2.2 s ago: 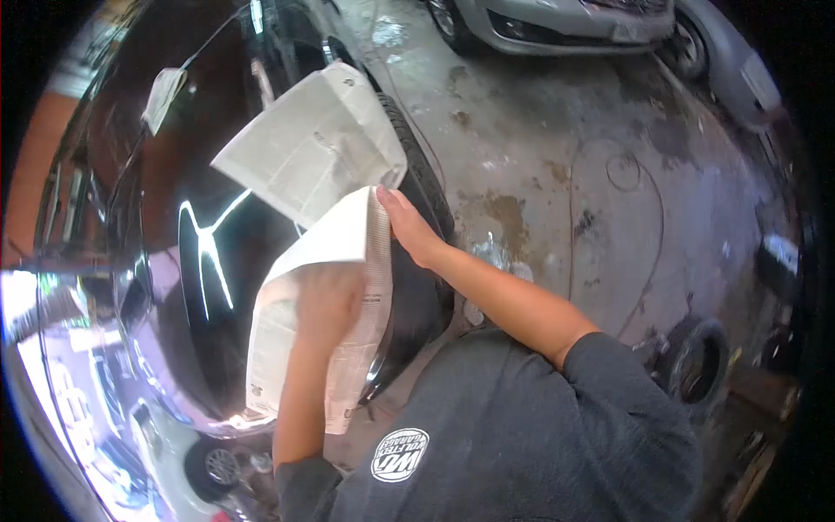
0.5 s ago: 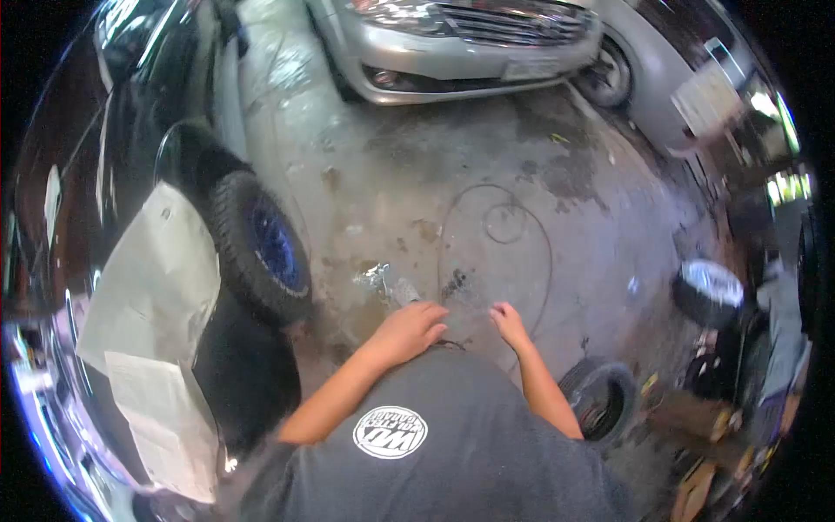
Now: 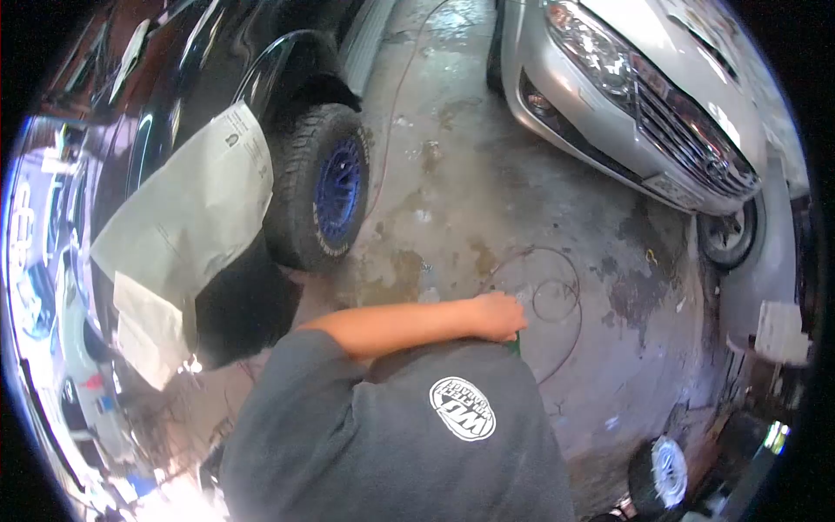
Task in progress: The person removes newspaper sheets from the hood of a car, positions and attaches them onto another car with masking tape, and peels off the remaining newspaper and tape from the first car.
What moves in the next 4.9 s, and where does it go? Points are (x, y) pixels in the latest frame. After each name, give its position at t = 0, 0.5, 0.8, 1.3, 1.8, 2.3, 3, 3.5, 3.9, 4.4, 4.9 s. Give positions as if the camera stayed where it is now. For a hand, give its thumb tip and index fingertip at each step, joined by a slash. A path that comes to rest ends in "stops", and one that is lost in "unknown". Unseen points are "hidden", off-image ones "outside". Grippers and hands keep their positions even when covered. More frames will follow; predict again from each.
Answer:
roll of masking tape: hidden hidden hidden hidden (692, 12) outside (616, 208) (506, 282) (362, 278) (304, 249) (282, 207)
left hand: (510, 341)/(515, 327) (606, 263)/(597, 255) (626, 214)/(615, 211) (643, 152)/(635, 148) (625, 126)/(612, 124) (645, 77)/(632, 73) (614, 225)/(608, 227) (521, 301)/(510, 308) (394, 300)/(379, 305) (329, 269)/(308, 271) (313, 222)/(286, 229)
right hand: (525, 413)/(522, 416) (639, 297)/(639, 299) (641, 209)/(639, 206) (698, 127)/(692, 125) (691, 16)/(693, 16) (677, 2)/(675, 4) (627, 213)/(612, 212) (532, 278)/(506, 284) (404, 273)/(380, 281) (349, 240)/(327, 253) (330, 213)/(296, 207)

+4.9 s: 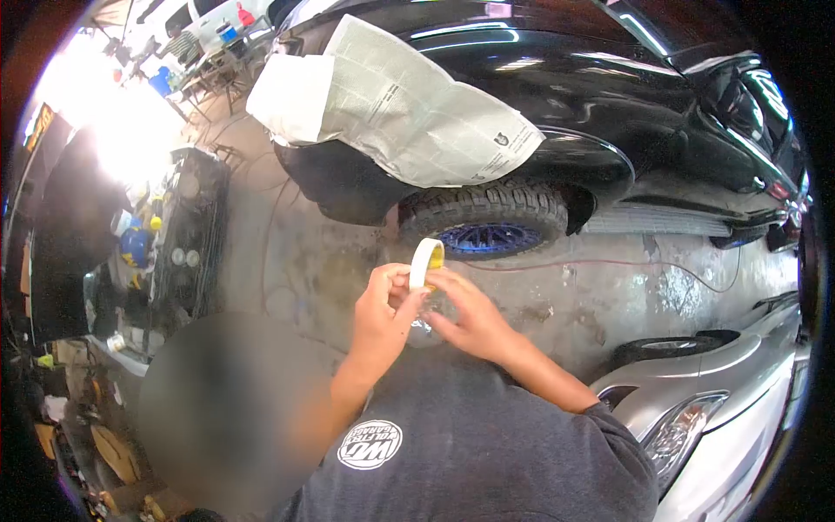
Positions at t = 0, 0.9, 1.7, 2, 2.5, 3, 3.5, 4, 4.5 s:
roll of masking tape: (427, 266) (434, 275) (426, 280) (411, 260) (374, 237) (313, 182) (315, 149) (326, 147) (336, 132)
left hand: (420, 295)/(409, 271) (408, 293)/(406, 287) (403, 303)/(401, 297) (395, 275)/(389, 269) (349, 213)/(348, 205) (276, 118)/(282, 112) (316, 118)/(320, 102) (332, 109)/(324, 88) (333, 108)/(326, 86)
right hand: (431, 311)/(430, 279) (427, 314)/(419, 285) (429, 310)/(419, 292) (413, 287)/(412, 273) (373, 214)/(376, 212) (324, 166)/(329, 156) (332, 130)/(346, 121) (338, 128)/(348, 129) (341, 119)/(350, 122)

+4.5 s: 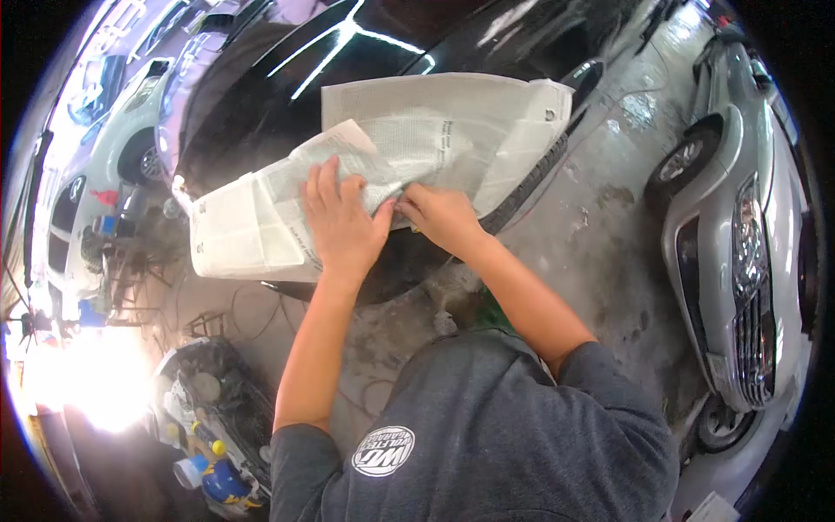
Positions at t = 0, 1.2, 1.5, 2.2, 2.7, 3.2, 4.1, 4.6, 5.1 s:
roll of masking tape: (416, 227) (548, 341) hidden hidden hidden hidden hidden hidden hidden
left hand: (388, 202)/(361, 181) (424, 364)/(411, 355) (483, 407)/(468, 405) (504, 400)/(491, 395) (541, 382)/(525, 379) (583, 327)/(576, 320) (666, 331)/(666, 332) (717, 397)/(713, 395) (733, 445)/(731, 444)
right hand: (402, 208)/(413, 203) (536, 332)/(545, 327) (574, 402)/(575, 404) (583, 413)/(581, 411) (573, 445)/(568, 446) (629, 401)/(624, 402) (658, 423)/(652, 424) (679, 439)/(674, 439) (673, 461)/(669, 458)

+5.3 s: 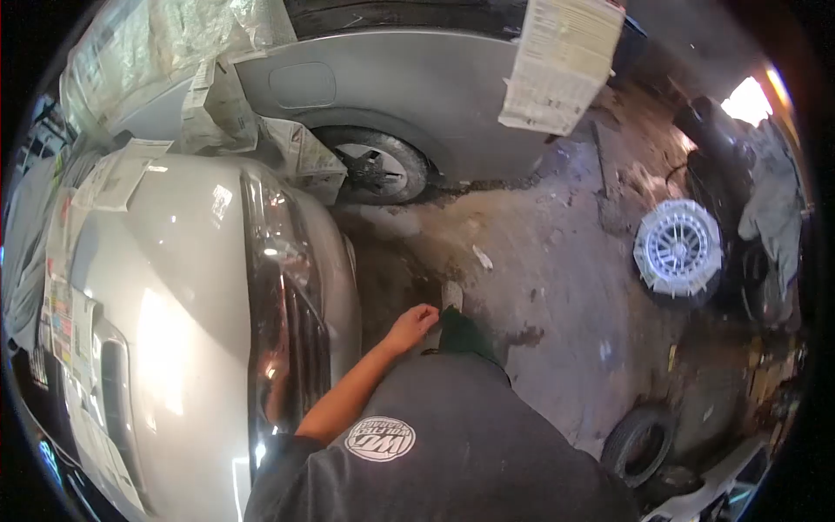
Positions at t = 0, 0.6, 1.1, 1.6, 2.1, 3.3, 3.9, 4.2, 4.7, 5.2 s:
roll of masking tape: hidden hidden hidden (178, 137) hidden (179, 128) (120, 128) (69, 147) (96, 179) (104, 186)
black-and-white newspaper sheet with photos: (128, 174) (128, 174) (128, 174) (128, 174) (120, 181) (119, 178) (107, 175) (69, 188) (66, 238) (71, 246)
left hand: (433, 314)/(433, 312) (358, 179)/(357, 176) (274, 179)/(270, 178) (244, 161)/(237, 163) (232, 154)/(227, 157) (230, 161)/(228, 163) (153, 192)/(135, 198) (123, 200)/(117, 219) (89, 227)/(94, 236) (83, 227)/(89, 233)
right hand: (502, 395)/(501, 404) (402, 142)/(401, 147) (208, 139)/(208, 145) (172, 151)/(172, 152) (171, 154)/(173, 155) (164, 138)/(168, 145) (112, 139)/(114, 145) (62, 158)/(66, 166) (98, 198)/(95, 197) (110, 197)/(108, 198)

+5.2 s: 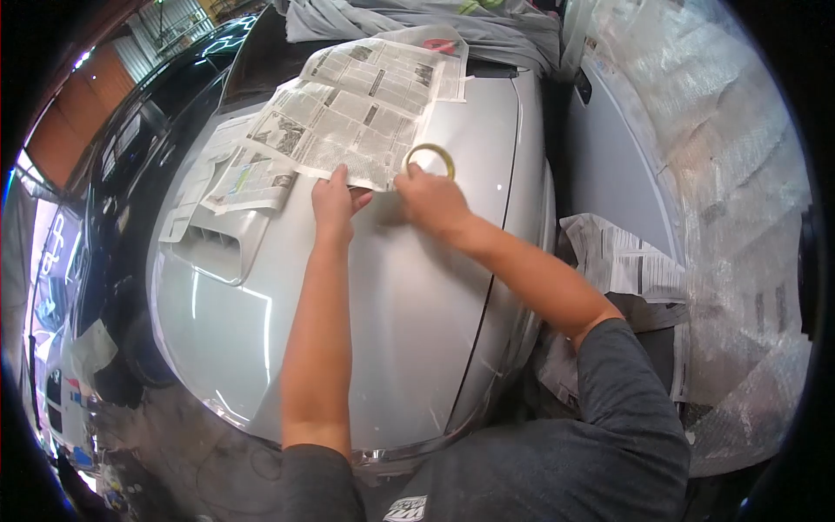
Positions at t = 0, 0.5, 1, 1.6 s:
roll of masking tape: (429, 164) (483, 51) outside hidden
black-and-white newspaper sheet with photos: (355, 111) (360, 49) (408, 10) outside
left hand: (342, 163)/(348, 169) (395, 257)/(403, 256) (329, 433)/(327, 420) (341, 414)/(339, 405)
right hand: (410, 193)/(409, 186) outside outside outside

